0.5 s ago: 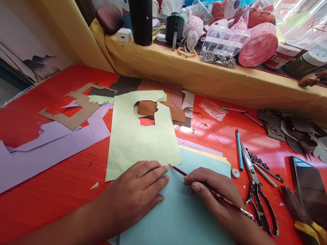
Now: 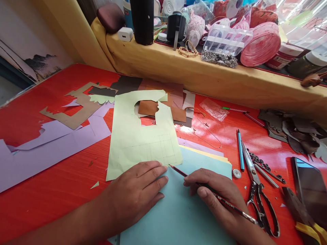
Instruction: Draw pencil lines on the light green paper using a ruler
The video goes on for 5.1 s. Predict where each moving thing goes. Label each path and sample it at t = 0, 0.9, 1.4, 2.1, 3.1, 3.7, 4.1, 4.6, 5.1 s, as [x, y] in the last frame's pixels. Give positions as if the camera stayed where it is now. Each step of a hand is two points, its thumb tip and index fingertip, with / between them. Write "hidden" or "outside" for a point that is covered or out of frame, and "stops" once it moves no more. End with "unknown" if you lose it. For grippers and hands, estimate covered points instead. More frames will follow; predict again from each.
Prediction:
right hand: [196, 187]/[184, 185] [192, 183]/[182, 186] [193, 184]/[183, 186] [190, 187]/[181, 186] [188, 186]/[180, 186] [193, 182]/[185, 185] [192, 184]/[182, 185] [192, 183]/[183, 187] [198, 180]/[188, 182]

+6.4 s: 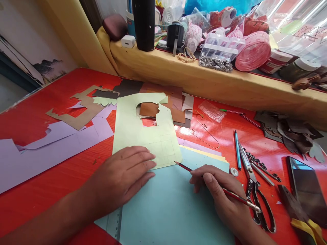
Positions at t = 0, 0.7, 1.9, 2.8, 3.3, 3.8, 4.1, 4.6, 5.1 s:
red and black pencil: [216, 185] [210, 186] [205, 186] [206, 185] [205, 186] [205, 186] [205, 186] [209, 184] [209, 185]
right hand: [202, 174]/[191, 179] [195, 178]/[189, 176] [194, 180]/[184, 184] [193, 178]/[184, 184] [192, 178]/[184, 184] [192, 177]/[184, 185] [192, 177]/[185, 185] [197, 176]/[188, 179] [198, 176]/[188, 179]

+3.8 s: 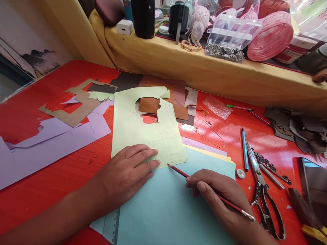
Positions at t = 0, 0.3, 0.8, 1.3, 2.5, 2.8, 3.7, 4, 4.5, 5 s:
red and black pencil: [211, 192] [210, 192] [215, 191] [215, 191] [217, 193] [217, 193] [211, 191] [210, 191] [213, 193] [208, 195]
right hand: [195, 181]/[186, 189] [195, 181]/[187, 189] [201, 180]/[191, 184] [202, 181]/[191, 183] [203, 181]/[190, 186] [203, 181]/[191, 185] [196, 182]/[186, 186] [196, 183]/[186, 186] [201, 186]/[189, 186] [196, 192]/[183, 189]

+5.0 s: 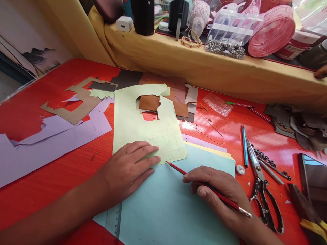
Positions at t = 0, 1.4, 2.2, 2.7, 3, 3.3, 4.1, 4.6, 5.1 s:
red and black pencil: [208, 189] [205, 188] [207, 188] [206, 188] [205, 187] [205, 188] [210, 189] [218, 189] [227, 184]
right hand: [196, 186]/[183, 183] [190, 185]/[181, 184] [191, 185]/[182, 183] [191, 186]/[183, 184] [190, 185]/[181, 183] [189, 185]/[182, 184] [197, 184]/[186, 184] [204, 179]/[192, 181] [214, 168]/[201, 179]

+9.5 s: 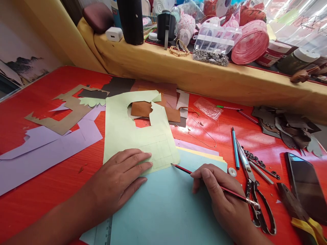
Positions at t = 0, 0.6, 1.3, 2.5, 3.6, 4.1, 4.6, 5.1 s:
light green paper with cutout: [139, 135] [139, 134] [139, 135] [137, 145] [138, 145] [139, 140] [140, 147] [143, 155]
clear plastic ruler: [103, 231] [103, 231] [103, 231] [103, 231] hidden [159, 191] [163, 207] [161, 195]
left hand: [143, 174]/[153, 166] [143, 174]/[153, 166] [142, 175]/[153, 167] [118, 161]/[118, 158] unknown
right hand: [201, 170]/[191, 183] [207, 167]/[196, 181] [208, 168]/[195, 179] [211, 169]/[197, 181] [210, 170]/[194, 177] [210, 173]/[192, 175] [211, 172]/[192, 174] [210, 170]/[192, 174]

